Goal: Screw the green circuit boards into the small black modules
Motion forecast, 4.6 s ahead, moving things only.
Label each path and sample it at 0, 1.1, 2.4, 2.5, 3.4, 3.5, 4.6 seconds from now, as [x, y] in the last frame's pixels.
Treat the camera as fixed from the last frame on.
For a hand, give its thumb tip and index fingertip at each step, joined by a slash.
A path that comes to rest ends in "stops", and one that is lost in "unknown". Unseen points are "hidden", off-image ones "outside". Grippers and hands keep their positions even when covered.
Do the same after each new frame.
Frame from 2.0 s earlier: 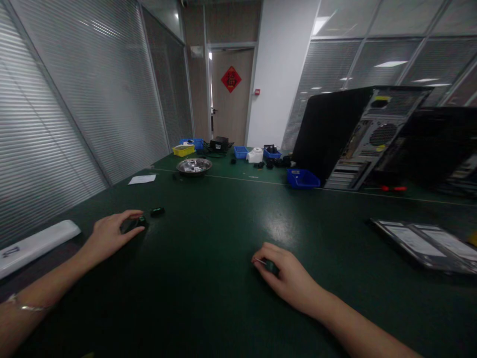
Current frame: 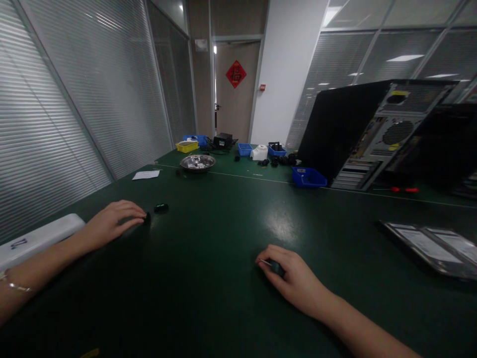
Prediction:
green-handled screwdriver: [276, 267] hidden [299, 280] [303, 276] [288, 267] [286, 264] [286, 269]
small black module: [161, 208] hidden [261, 275] [261, 275] [256, 269] [254, 268] [251, 259]
tiny green circuit board: hidden hidden [262, 273] [262, 273] [258, 269] [256, 267] [252, 258]
left hand: [142, 221]/[147, 219] [146, 217]/[144, 214] [143, 222]/[144, 217] [143, 220]/[142, 215] [252, 275]/[257, 271] [248, 274]/[255, 269] [248, 265]/[253, 261]

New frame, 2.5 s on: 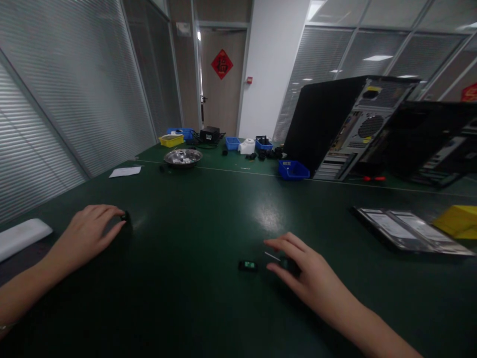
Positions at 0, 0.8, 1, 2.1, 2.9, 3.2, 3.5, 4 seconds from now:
green-handled screwdriver: [287, 264] [273, 257] [272, 254] [272, 258] [273, 260] [271, 259] [273, 256] [273, 254]
small black module: [248, 266] [244, 261] [241, 260] [238, 252] stops
tiny green circuit board: [249, 265] [245, 261] [243, 260] [239, 251] stops
left hand: [122, 220]/[121, 215] [239, 267]/[245, 263] [236, 267]/[243, 262] [235, 258]/[241, 253] [235, 257]/[241, 253] [236, 259]/[243, 255] [235, 260]/[242, 255] [229, 252]/[246, 242]
right hand: [273, 264]/[263, 248] [267, 258]/[262, 255] [267, 256]/[259, 251] [269, 262]/[261, 251] [269, 263]/[261, 257] [268, 263]/[260, 258] [270, 259]/[262, 251] [269, 257]/[263, 249]

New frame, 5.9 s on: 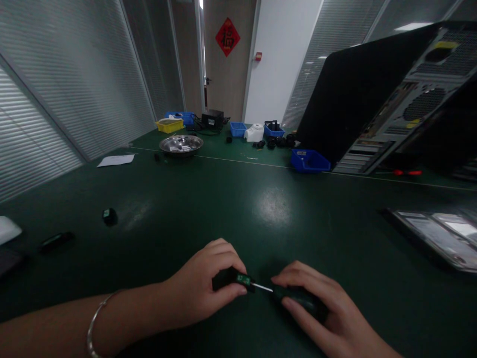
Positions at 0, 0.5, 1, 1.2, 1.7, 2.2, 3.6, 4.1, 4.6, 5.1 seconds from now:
green-handled screwdriver: [292, 296] [291, 295] [288, 294] [288, 292] [292, 288] [295, 285] [230, 279] [206, 258] [206, 266] [278, 292]
small black module: [242, 280] [243, 281] [243, 286] [243, 286] [240, 272] [243, 275] [198, 263] [192, 249] [186, 253] [189, 258]
tiny green circuit board: [243, 279] [244, 279] [239, 284] [238, 283] [237, 287] [236, 291] hidden hidden hidden hidden
left hand: [244, 292]/[248, 283] [245, 292]/[248, 281] [248, 302]/[250, 286] [247, 301]/[249, 286] [242, 290]/[248, 245] [235, 279]/[258, 277] [188, 262]/[201, 261] [194, 271]/[200, 238] [194, 270]/[202, 242] [187, 266]/[198, 261]
right hand: [285, 300]/[272, 288] [286, 300]/[274, 288] [285, 300]/[271, 288] [284, 297]/[270, 282] [288, 292]/[275, 279] [294, 286]/[277, 274] [228, 293]/[221, 290] [198, 262]/[197, 260] [196, 275]/[193, 274] [261, 292]/[254, 294]

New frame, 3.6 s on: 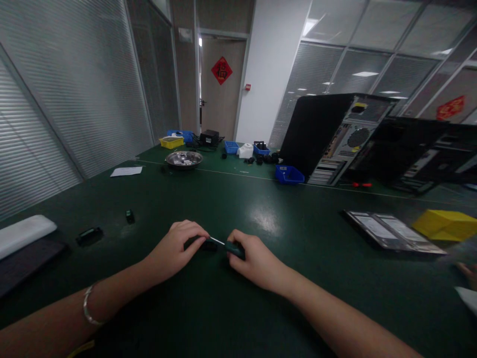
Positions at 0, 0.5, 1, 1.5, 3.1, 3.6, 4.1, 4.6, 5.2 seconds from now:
green-handled screwdriver: [233, 249] [215, 238] [216, 243] [263, 248] [292, 257] [265, 256] stops
small black module: [208, 245] [201, 237] [197, 239] [201, 242] [159, 204] stops
small black module: [89, 237] [89, 237] [89, 237] [89, 237] [111, 226] [233, 262] [227, 254] [229, 256] [231, 253]
left hand: [204, 239]/[211, 241] [206, 249]/[209, 227] [207, 247]/[211, 229] [202, 244]/[209, 242] [114, 227]/[116, 230] [234, 269]/[244, 260] [230, 258]/[233, 255] [229, 256]/[234, 251] [230, 254]/[235, 247]
right hand: [231, 258]/[227, 255] [210, 241]/[209, 239] [209, 249]/[207, 247] [253, 249]/[249, 251] [283, 257]/[278, 260] [257, 261]/[250, 252] [267, 263]/[262, 251] [268, 259]/[260, 245] [268, 258]/[259, 247]

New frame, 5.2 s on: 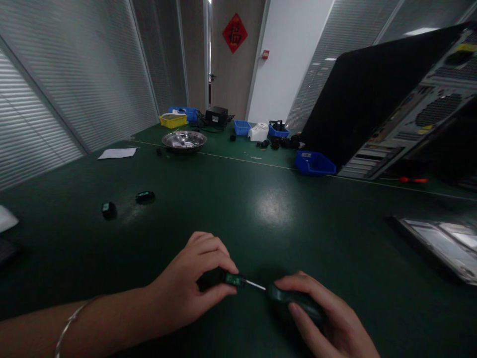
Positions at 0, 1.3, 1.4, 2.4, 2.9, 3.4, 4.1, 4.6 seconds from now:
small black module: [232, 279] [230, 288] [230, 289] [236, 270] [238, 277] [237, 277] [234, 286] [234, 278]
tiny green circuit board: [233, 279] [231, 290] [231, 291] [237, 270] [240, 276] [241, 275] [235, 285] [235, 278]
left hand: [230, 286]/[238, 278] [234, 304]/[243, 285] [227, 284]/[245, 282] [226, 275]/[241, 267] [228, 283]/[245, 276] [229, 291]/[244, 272] [230, 291]/[241, 286] [231, 285]/[238, 276]

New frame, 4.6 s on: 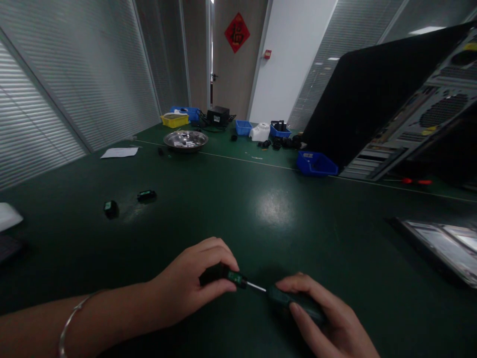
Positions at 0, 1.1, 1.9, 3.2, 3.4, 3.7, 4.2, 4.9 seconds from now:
green-handled screwdriver: hidden [287, 306] [291, 289] [294, 313] [290, 314] [289, 315] [294, 291] [288, 341]
small black module: [234, 277] [233, 286] [240, 296] [234, 283] [233, 287] [231, 289] [232, 290] [228, 291]
tiny green circuit board: [235, 277] [233, 286] hidden [235, 282] [236, 287] [232, 288] [267, 314] hidden
left hand: [231, 285]/[238, 276] [235, 300]/[238, 288] [232, 303]/[235, 304] [233, 294]/[231, 283] [233, 299]/[231, 286] [233, 297]/[233, 289] [231, 304]/[238, 286] [232, 307]/[241, 289]

